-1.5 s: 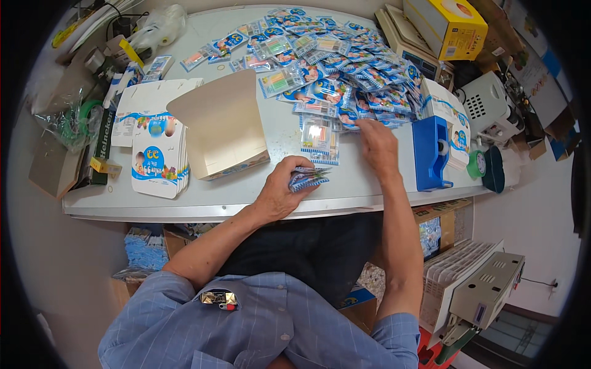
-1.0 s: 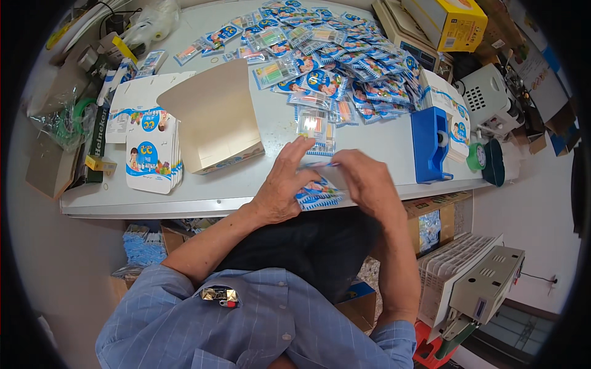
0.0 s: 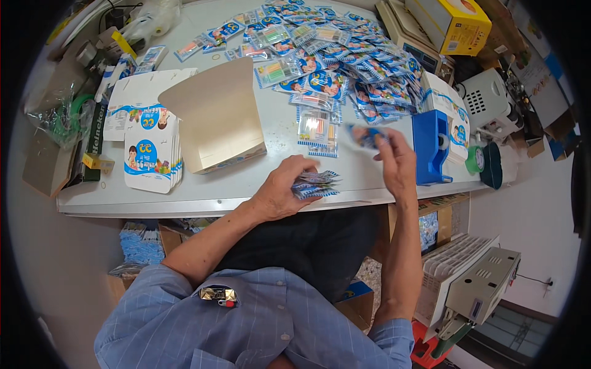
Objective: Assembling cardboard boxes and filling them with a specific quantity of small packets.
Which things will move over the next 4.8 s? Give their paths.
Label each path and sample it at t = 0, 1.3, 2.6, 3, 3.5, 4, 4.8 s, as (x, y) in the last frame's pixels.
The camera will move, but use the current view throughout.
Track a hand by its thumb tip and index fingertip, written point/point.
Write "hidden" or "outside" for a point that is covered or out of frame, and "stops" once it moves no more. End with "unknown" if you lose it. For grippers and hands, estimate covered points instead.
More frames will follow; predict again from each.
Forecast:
stack of blue candy packets: (315, 184) (315, 182) (323, 185) (316, 172) stops
blue candy packet: (367, 137) (369, 130) (344, 135) (352, 140) (320, 143) hidden hidden
clear-backed candy packets: (317, 128) (344, 149) (332, 153) (342, 151) (319, 153) hidden hidden
blue candy packet: hidden (320, 84) (320, 84) (320, 84) (320, 84) (320, 84) (347, 105)
left hand: (315, 199)/(313, 151) (318, 191)/(312, 167) (321, 195)/(319, 169) (320, 192)/(312, 161) (322, 201)/(298, 132) (320, 192)/(305, 155) (320, 192)/(306, 152)
right hand: (375, 139)/(372, 132) (361, 135)/(364, 128) (330, 140)/(362, 143) (335, 148)/(343, 134) (351, 158)/(329, 126) (326, 124)/(329, 93) (352, 107)/(349, 99)

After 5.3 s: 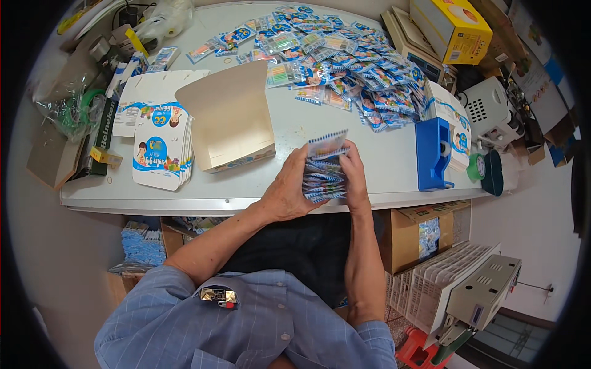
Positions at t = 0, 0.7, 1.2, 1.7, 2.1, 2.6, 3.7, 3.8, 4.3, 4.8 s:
open cardboard box: (230, 121) (230, 121) (230, 121) (230, 121) (230, 121) (230, 121) (230, 121) (230, 121) (232, 106) (247, 103)
stack of blue candy packets: (324, 177) (321, 176) (321, 175) (319, 175) (319, 175) (318, 174) (327, 174) (311, 163) (236, 116) (252, 109)
clear-backed candy packet: (311, 95) (311, 95) (308, 94) (346, 146) (346, 146) (355, 166) hidden hidden hidden hidden
blue candy packet: (338, 100) (338, 100) (353, 126) (366, 150) (387, 144) (347, 146) hidden hidden hidden hidden
left hand: (324, 200)/(312, 145) (325, 197)/(313, 153) (326, 197)/(315, 155) (325, 195)/(314, 154) (325, 198)/(315, 156) (323, 194)/(312, 152) (329, 203)/(312, 135) (324, 206)/(290, 118) (251, 133)/(252, 108) (254, 136)/(227, 97)
right hand: (344, 158)/(333, 140) (363, 135)/(335, 124) (325, 99)/(317, 92) (376, 155)/(370, 143) (393, 131)/(389, 126) (345, 154)/(358, 142) (367, 142)/(315, 124) (356, 133)/(328, 109) (278, 155)/(267, 145) (263, 158)/(254, 151)

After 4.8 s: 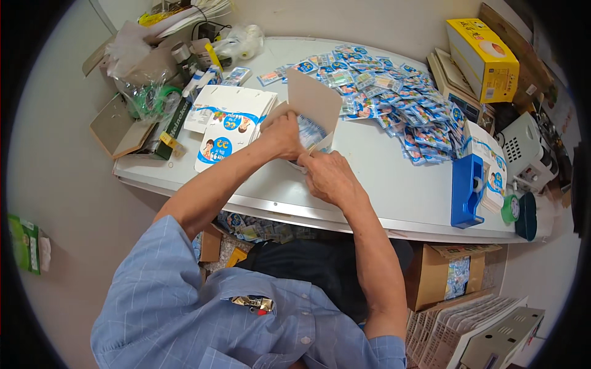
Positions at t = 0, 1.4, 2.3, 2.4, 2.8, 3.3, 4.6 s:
open cardboard box: (305, 125) (284, 144) (286, 137) stops
stack of blue candy packets: (308, 132) (292, 159) (286, 154) stops
stack of blue candy packets: hidden hidden (363, 149) (361, 149) (349, 161) (378, 166) (353, 195)
blue candy packet: hidden hidden (422, 133) (411, 126) (378, 132) (411, 148) hidden
left hand: (307, 156)/(288, 119) (303, 171)/(289, 165) (361, 160)/(352, 139) (363, 160)/(353, 139) (351, 156)/(351, 157) (380, 160)/(380, 157) (365, 197)/(366, 192)
right hand: (312, 173)/(306, 166) (357, 123)/(351, 115) (413, 140)/(413, 135) (402, 132)/(402, 128) (383, 138)/(383, 127) (396, 146)/(398, 141) (365, 133)/(370, 121)

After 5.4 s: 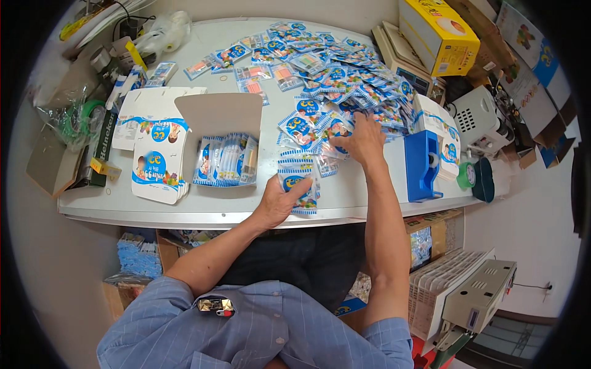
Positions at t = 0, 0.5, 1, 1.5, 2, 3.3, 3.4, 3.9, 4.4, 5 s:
stack of blue candy packets: (298, 185) (306, 181) (326, 193) (334, 204) (331, 197) (324, 205) (326, 205) (327, 205) (325, 202) (324, 200)
blue candy packets: (337, 134) (356, 145) (353, 171) (338, 186) hidden hidden hidden hidden hidden hidden
blue candy packet: (309, 108) (309, 108) (309, 108) (309, 108) (309, 108) (309, 109) (308, 108) (333, 100) (296, 136) (360, 172)
blue candy packet: (298, 129) (298, 129) (298, 129) (298, 129) (298, 129) (298, 129) (298, 129) (298, 129) (290, 140) (352, 176)
left hand: (309, 183)/(312, 176) (319, 191)/(315, 177) (330, 211)/(334, 187) (326, 226)/(335, 212) (332, 224)/(340, 192) (320, 215)/(319, 190) (321, 216)/(321, 191) (322, 216)/(320, 189) (319, 214)/(320, 188) (322, 214)/(317, 185)
right hand: (335, 142)/(356, 117) (352, 153)/(360, 145) (346, 182)/(353, 164) (359, 194)/(341, 171) (371, 186)/(336, 174) (305, 112)/(319, 112) (303, 120)/(319, 114) (324, 111)/(327, 102) (303, 151)/(304, 129) (349, 171)/(353, 159)

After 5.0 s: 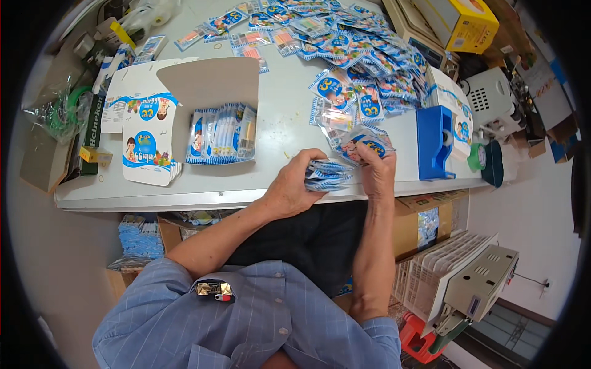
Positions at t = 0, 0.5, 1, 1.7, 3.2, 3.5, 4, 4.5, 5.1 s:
blue candy packet: (368, 146) (358, 158) (352, 159) (334, 150) hidden hidden hidden hidden hidden
blue candy packet: (360, 150) (350, 161) (345, 163) hidden hidden hidden hidden hidden hidden
blue candy packet: (331, 88) (331, 88) (331, 88) (331, 88) (322, 113) (317, 119) (329, 114) stops
blue candy packet: (369, 103) (369, 103) (369, 103) (369, 103) (369, 103) (369, 103) (372, 109) (347, 116) (344, 154)
left hand: (326, 190)/(321, 159) (324, 191)/(317, 158) (324, 192)/(320, 164) (330, 194)/(318, 140) (329, 192)/(324, 156) (327, 194)/(323, 156) (329, 192)/(325, 156) (328, 193)/(325, 157) (326, 195)/(313, 141)
right hand: (356, 145)/(360, 132) (345, 157)/(352, 141) (344, 163)/(346, 146) (379, 163)/(336, 134) (333, 128)/(332, 102) (330, 132)/(326, 108) (364, 118)/(381, 108) (359, 127)/(348, 101) (343, 161)/(341, 138)

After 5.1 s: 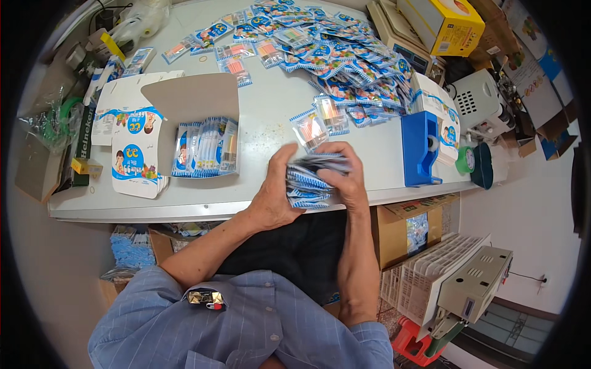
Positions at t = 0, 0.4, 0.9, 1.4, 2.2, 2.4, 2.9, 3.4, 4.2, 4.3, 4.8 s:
open cardboard box: (200, 127) (200, 127) (200, 127) (200, 127) (203, 119) (205, 120) (204, 121) (202, 118) (224, 124) (221, 125) (227, 128)
stack of blue candy packets: (309, 184) (312, 179) (312, 182) (240, 143) (214, 121) (216, 123) (224, 131) (222, 133) (235, 134) (236, 136) (245, 145)
left hand: (310, 205)/(295, 152) (314, 209)/(285, 135) (315, 205)/(301, 146) (264, 185)/(222, 110) (228, 141)/(175, 108) (226, 137)/(182, 97) (226, 150)/(232, 128) (226, 157)/(233, 132) (241, 164)/(244, 130) (240, 164)/(239, 131) (183, 139)/(196, 125)
right hand: (324, 171)/(323, 147) (358, 154)/(309, 128) (359, 156)/(304, 127) (291, 153)/(286, 125) (227, 157)/(229, 152) (229, 157)/(229, 154) (230, 161)/(232, 156) (235, 152)/(250, 129) (256, 148)/(261, 121) (257, 144)/(271, 118) (266, 145)/(272, 123)

